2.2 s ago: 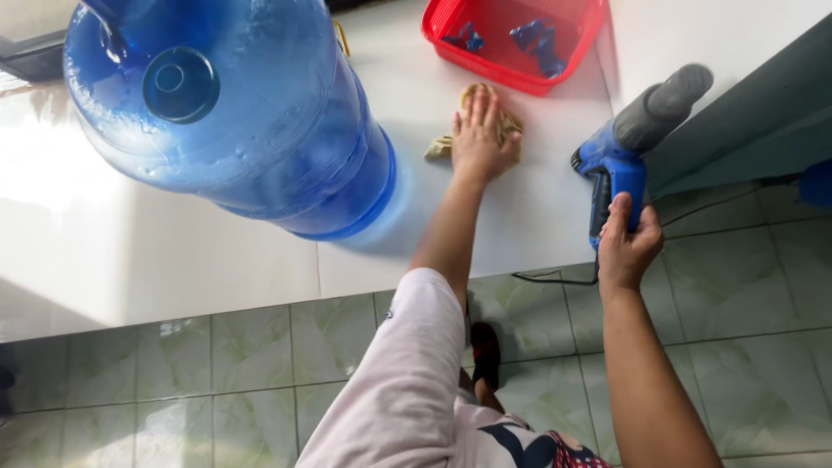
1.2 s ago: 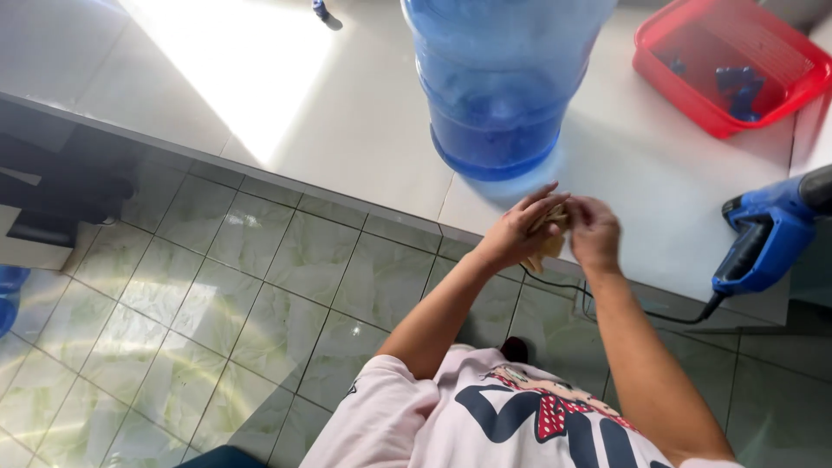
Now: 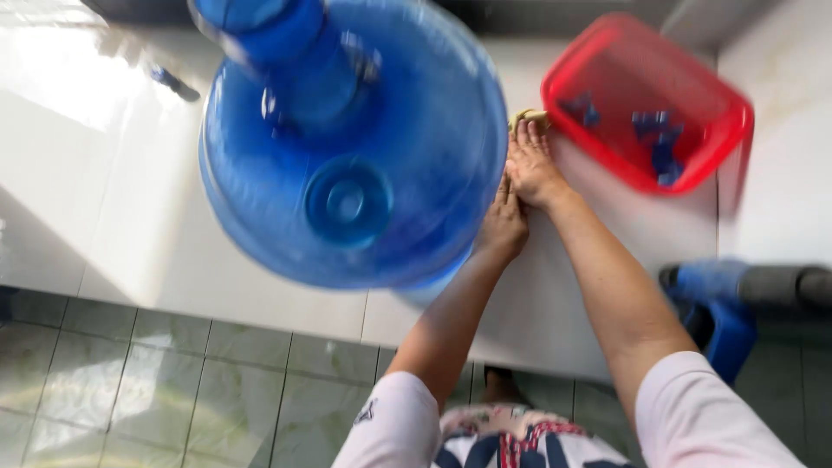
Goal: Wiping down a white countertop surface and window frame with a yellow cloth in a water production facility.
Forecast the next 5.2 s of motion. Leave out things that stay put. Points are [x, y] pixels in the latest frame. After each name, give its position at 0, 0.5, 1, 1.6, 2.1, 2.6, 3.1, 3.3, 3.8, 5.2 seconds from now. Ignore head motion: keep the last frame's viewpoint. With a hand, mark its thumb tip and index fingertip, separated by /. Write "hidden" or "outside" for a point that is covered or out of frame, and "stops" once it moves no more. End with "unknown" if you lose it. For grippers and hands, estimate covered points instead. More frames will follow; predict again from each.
yellow cloth: [523, 126] [522, 161] [426, 317] [305, 248] [212, 263] [132, 247] [99, 209] [85, 192] [56, 136] hidden
left hand: [525, 203]/[514, 167] [535, 235]/[514, 193] [444, 379]/[443, 350] [313, 289]/[305, 267] [226, 302]/[217, 286] [141, 281]/[130, 267] [114, 241]/[105, 226] [97, 223]/[90, 208] [62, 164]/[63, 154] [64, 7]/[66, 2]
right hand: [508, 158]/[512, 127] [520, 186]/[524, 148] [440, 338]/[435, 314] [307, 263]/[317, 221] [220, 281]/[219, 240] [133, 262]/[140, 224] [92, 223]/[106, 188] [79, 207]/[88, 173] [55, 152]/[65, 122] [69, 1]/[83, 2]

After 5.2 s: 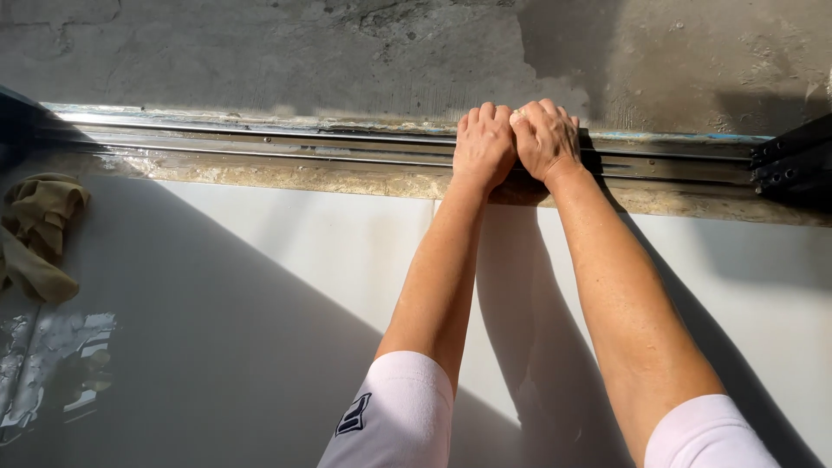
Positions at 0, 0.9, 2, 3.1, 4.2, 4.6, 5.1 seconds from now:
left hand: [511, 124]/[507, 116] [511, 111]/[509, 108] outside/[766, 416] outside outside outside outside
right hand: [517, 117]/[520, 118] [519, 103]/[523, 117] outside outside outside outside outside

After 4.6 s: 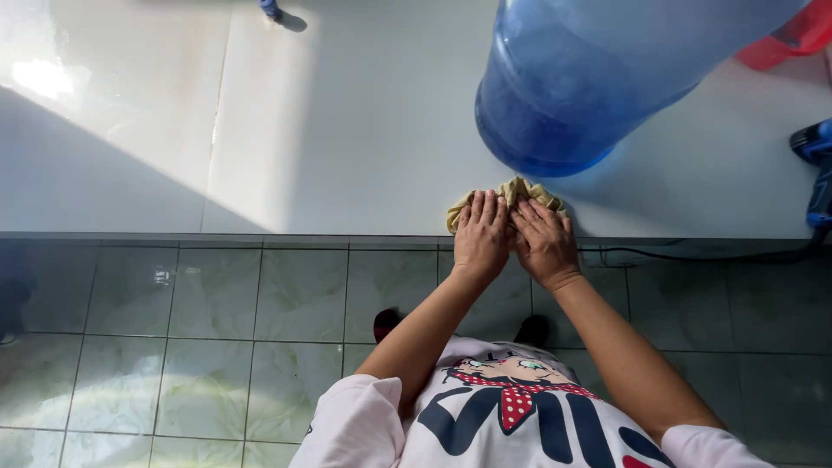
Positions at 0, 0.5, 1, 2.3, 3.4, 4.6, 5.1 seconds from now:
yellow cloth: [510, 198] [768, 183] outside [769, 184] outside [718, 189] [727, 222]
left hand: [508, 228]/[500, 196] [754, 180]/[757, 162] outside [760, 233]/[761, 203] [680, 11]/[650, 2] [786, 279]/[751, 244] [728, 311]/[720, 284]
right hand: [519, 231]/[513, 209] [794, 181]/[798, 163] outside [764, 237]/[784, 197] [627, 17]/outside [699, 208]/[686, 176] [690, 233]/[691, 199]

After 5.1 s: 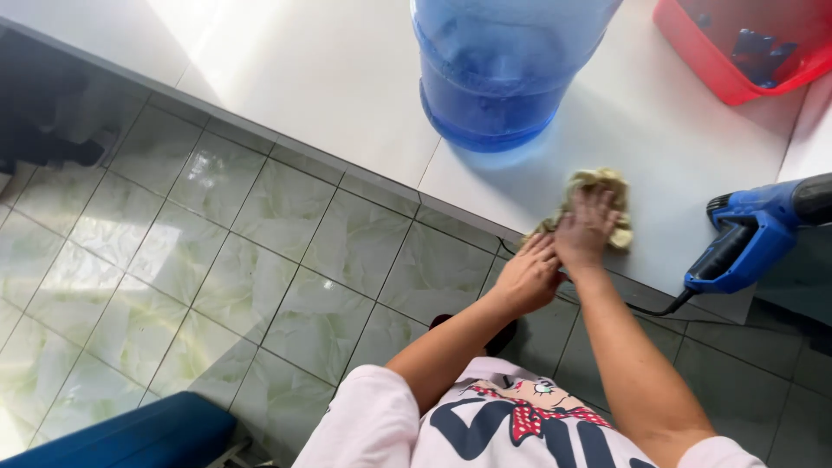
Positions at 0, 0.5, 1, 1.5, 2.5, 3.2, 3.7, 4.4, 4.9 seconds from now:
yellow cloth: [591, 205] [626, 230] outside [753, 266] [704, 236] [696, 214] [804, 149] [769, 340] [737, 184]
blue heat gun: [767, 224] [767, 224] [754, 185] [679, 161] [657, 148] [671, 138] [718, 162] [725, 192] [752, 202]
left hand: [560, 275]/[563, 251] [590, 313]/[605, 288] [777, 248]/[755, 234] [688, 206]/[677, 217] [660, 168]/[661, 188] [677, 160]/[676, 179] [720, 188]/[714, 208] [721, 228]/[717, 237] [625, 173]/[634, 179]
right hand: [568, 213]/[579, 184] [615, 247]/[621, 221] outside [709, 266]/[736, 237] [672, 260]/[677, 230] [656, 252]/[656, 224] [759, 163]/[790, 142] [774, 347]/[773, 322] [691, 212]/[748, 185]

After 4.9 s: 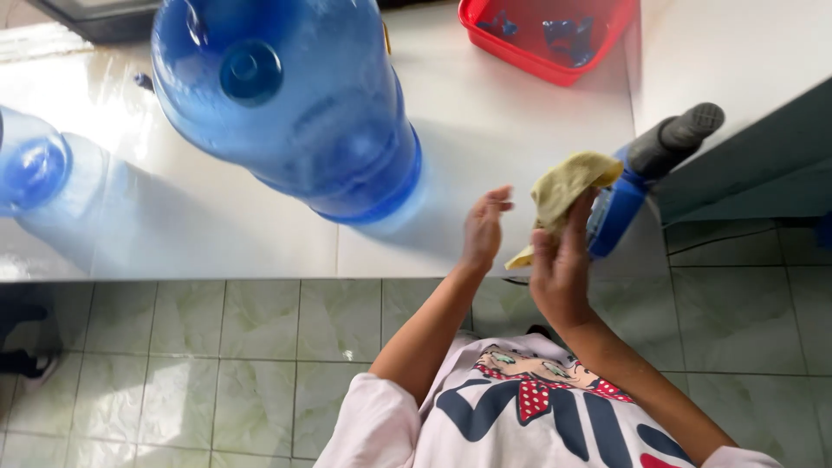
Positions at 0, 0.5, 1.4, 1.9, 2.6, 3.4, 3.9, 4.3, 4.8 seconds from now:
yellow cloth: [563, 195] [563, 103] [570, 46] hidden hidden [473, 99] [421, 22] [443, 82] [385, 210]
red plastic basket: [549, 31] [549, 31] outside outside outside [570, 14] [580, 64] stops
left hand: [499, 193]/[514, 191] [572, 123]/[565, 98] outside outside [496, 0]/[479, 6] outside [454, 60]/[434, 53] [454, 126]/[455, 124] [380, 245]/[379, 264]
right hand: [537, 232]/[573, 191] [540, 131]/[563, 100] [517, 21]/[520, 18] outside [523, 69]/[538, 60] [448, 154]/[463, 104] [415, 51]/[413, 28] [432, 104]/[419, 97] [376, 238]/[374, 214]

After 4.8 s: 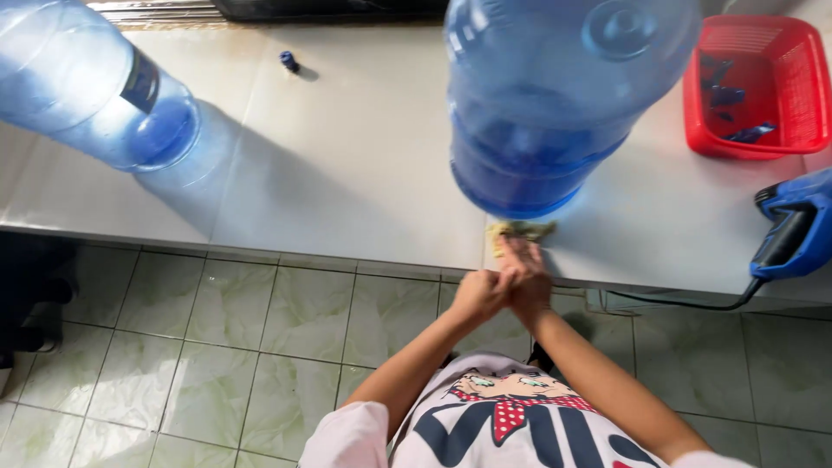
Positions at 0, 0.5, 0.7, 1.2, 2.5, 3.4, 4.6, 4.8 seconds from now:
yellow cloth: [517, 234] [399, 233] [470, 248] [591, 236] [384, 176] [408, 110] [432, 106] [468, 45]
left hand: [515, 270]/[503, 291] [422, 266]/[413, 264] [501, 294]/[497, 267] [577, 228]/[559, 220] [297, 194]/[301, 191] [405, 124]/[403, 99] [415, 119]/[425, 100] [458, 57]/[466, 37]
right hand: [503, 262]/[504, 236] [415, 262]/[406, 243] [489, 283]/[482, 259] [616, 213]/[583, 215] [469, 153]/[472, 150] [410, 128]/[432, 104] [426, 126]/[449, 103] [462, 63]/[493, 47]

